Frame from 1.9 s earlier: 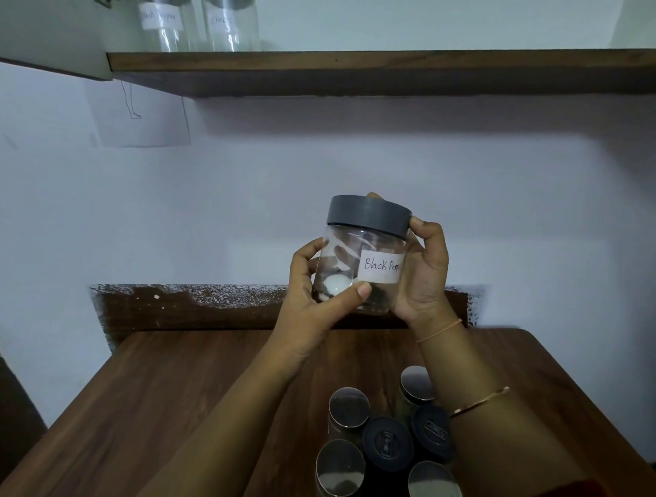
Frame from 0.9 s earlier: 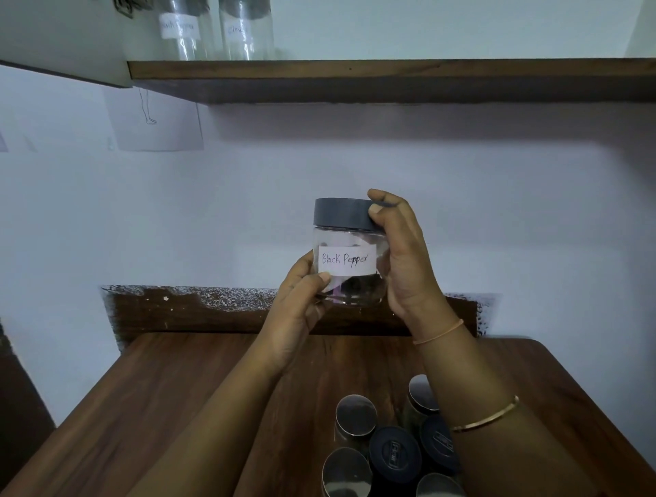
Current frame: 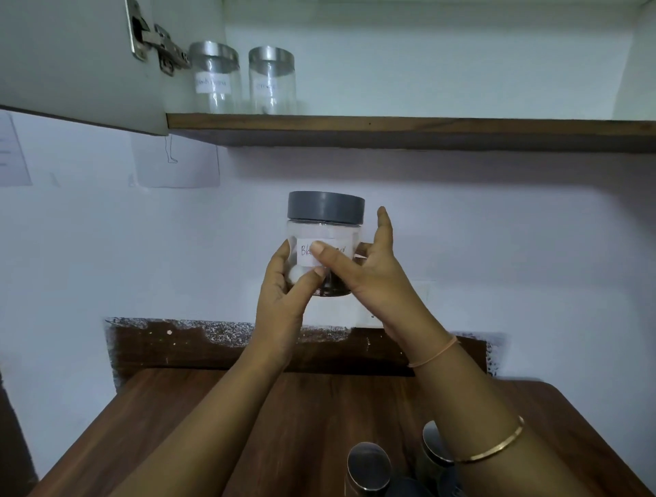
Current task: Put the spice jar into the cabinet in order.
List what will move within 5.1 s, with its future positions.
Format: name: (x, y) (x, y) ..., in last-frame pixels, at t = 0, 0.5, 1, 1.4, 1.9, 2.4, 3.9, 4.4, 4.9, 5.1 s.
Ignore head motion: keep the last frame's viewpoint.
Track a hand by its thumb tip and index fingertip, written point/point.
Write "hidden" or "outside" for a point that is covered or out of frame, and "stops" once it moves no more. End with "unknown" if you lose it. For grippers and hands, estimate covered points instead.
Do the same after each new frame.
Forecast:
black pepper jar with grey lid: (324, 244) (328, 106) (334, 62) (330, 83) (331, 93) (326, 90) hidden hidden hidden hidden
cinnamon jar with steel lid: (368, 473) hidden hidden hidden hidden hidden (355, 482) (352, 454) (354, 354) (374, 333)
left hand: (321, 270)/(306, 240) (305, 126)/(291, 107) (284, 137)/(270, 113) (279, 137)/(267, 115) (264, 147)/(263, 120) (286, 144)/(270, 104) (303, 466)/(301, 482) (304, 426)/(308, 437) (287, 348)/(319, 353) (298, 331)/(335, 333)
right hand: (316, 247)/(377, 200) (312, 112)/(349, 63) (311, 62)/(348, 27) (310, 81)/(340, 65) (312, 93)/(327, 89) (335, 107)/(341, 103) (342, 481)/(362, 452) (341, 433)/(354, 402) (348, 332)/(340, 302) (361, 306)/(349, 286)

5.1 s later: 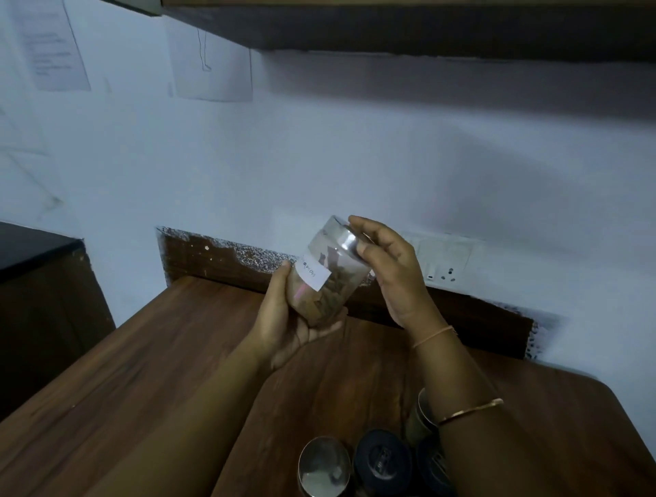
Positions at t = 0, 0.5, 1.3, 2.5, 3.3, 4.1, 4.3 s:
cinnamon jar with steel lid: (328, 272) (381, 225) (372, 206) (292, 133) outside outside outside
left hand: (287, 261)/(331, 272) (377, 247)/(353, 240) (351, 232)/(361, 219) (269, 163)/(309, 154) (343, 23)/outside (363, 34)/outside (362, 34)/outside
right hand: (355, 245)/(348, 220) (419, 189)/(414, 177) (416, 147)/(380, 162) (276, 116)/(327, 86) outside outside outside

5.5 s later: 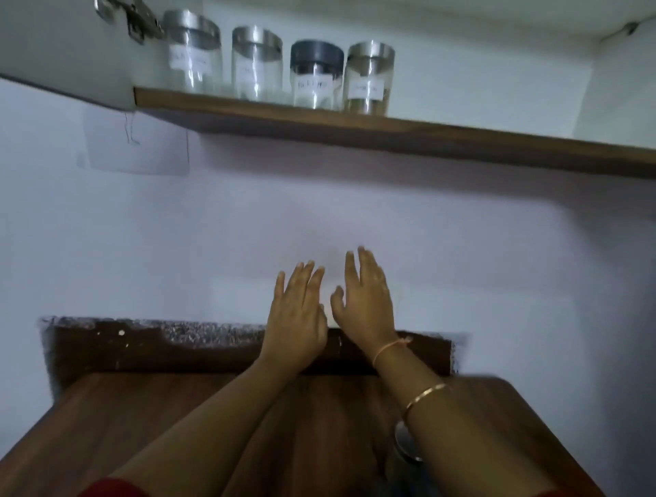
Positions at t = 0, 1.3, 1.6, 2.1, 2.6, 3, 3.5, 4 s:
cinnamon jar with steel lid: hidden outside (281, 424) (290, 340) (299, 303) (346, 277) (406, 267) (416, 261)
left hand: (319, 306)/(319, 272) (275, 443)/(269, 433) (266, 393)/(292, 413) (270, 336)/(315, 355) (317, 329)/(290, 305) (373, 310)/(317, 267) (440, 299)/(381, 246) (437, 290)/(391, 241)
right hand: (339, 285)/(350, 250) outside/(307, 461) (277, 421)/(296, 372) (314, 303)/(342, 285) (340, 267)/(328, 270) (380, 241)/(348, 244) (433, 228)/(375, 237) (445, 224)/(390, 228)

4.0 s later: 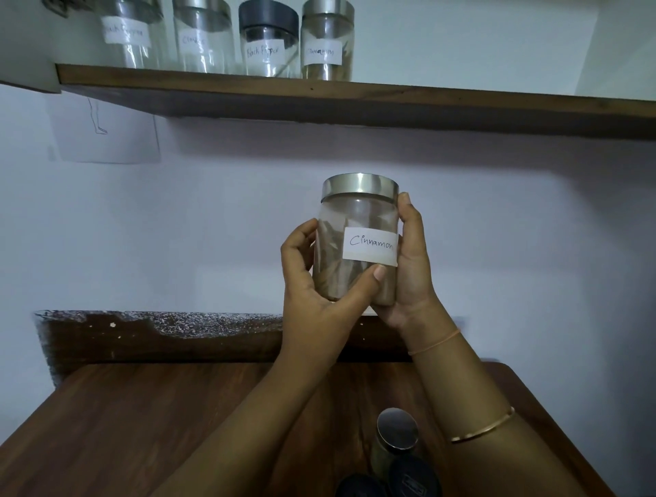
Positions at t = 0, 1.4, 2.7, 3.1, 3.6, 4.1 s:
cinnamon jar with steel lid: (357, 240) (385, 35) (383, 51) (383, 52) stops
left hand: (378, 271)/(327, 219) (319, 68)/(323, 38) (323, 97)/(313, 76) (323, 98)/(313, 81) (341, 147)/(332, 104) (341, 394)/(334, 358)
right hand: (397, 198)/(341, 206) (357, 36)/outside (364, 52)/(384, 49) (378, 66)/(403, 55) (379, 104)/(429, 54) (363, 356)/(396, 323)

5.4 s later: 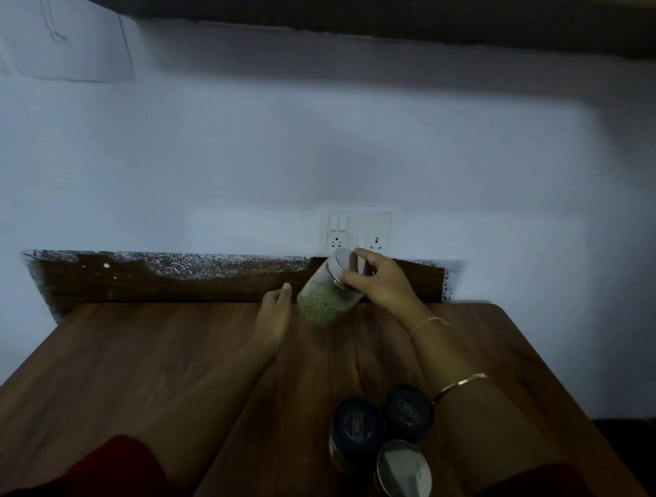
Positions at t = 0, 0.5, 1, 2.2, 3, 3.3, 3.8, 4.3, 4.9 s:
fennel jar with steel lid: (332, 288) (308, 242) (332, 191) (354, 158) (396, 145) (404, 142) (467, 58) outside outside
left hand: (285, 280)/(292, 293) (270, 238)/(308, 245) (325, 208)/(312, 199) (389, 207)/(314, 150) (405, 188)/(359, 137) (413, 184)/(365, 137) (458, 113)/(376, 50) outside (453, 11)/outside
right hand: (337, 271)/(352, 247) (330, 218)/(338, 191) (376, 164)/(364, 166) (390, 132)/(351, 140) (446, 100)/(415, 108) (462, 96)/(424, 100) (433, 84)/(465, 44) outside outside

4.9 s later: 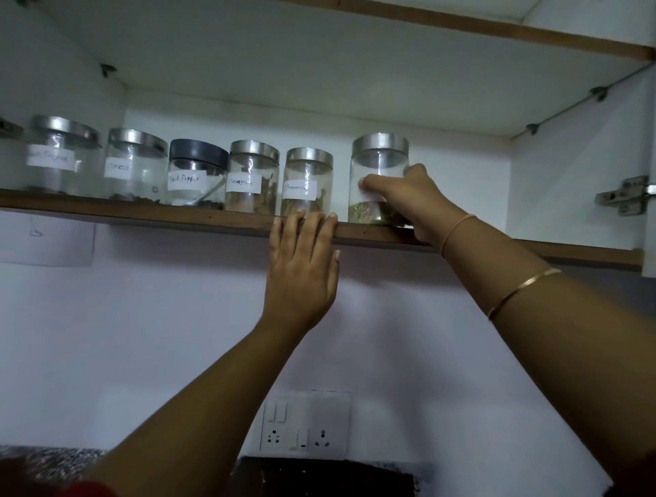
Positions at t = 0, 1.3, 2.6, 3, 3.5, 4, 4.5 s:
fennel jar with steel lid: (378, 179) (363, 191) hidden hidden hidden (362, 187) (362, 187)
left hand: (332, 249)/(325, 217) (323, 266)/(325, 221) outside outside outside outside (74, 495)/(150, 468)
right hand: (360, 178)/(389, 172) (373, 212)/(377, 220) outside outside outside outside (218, 427)/(203, 403)

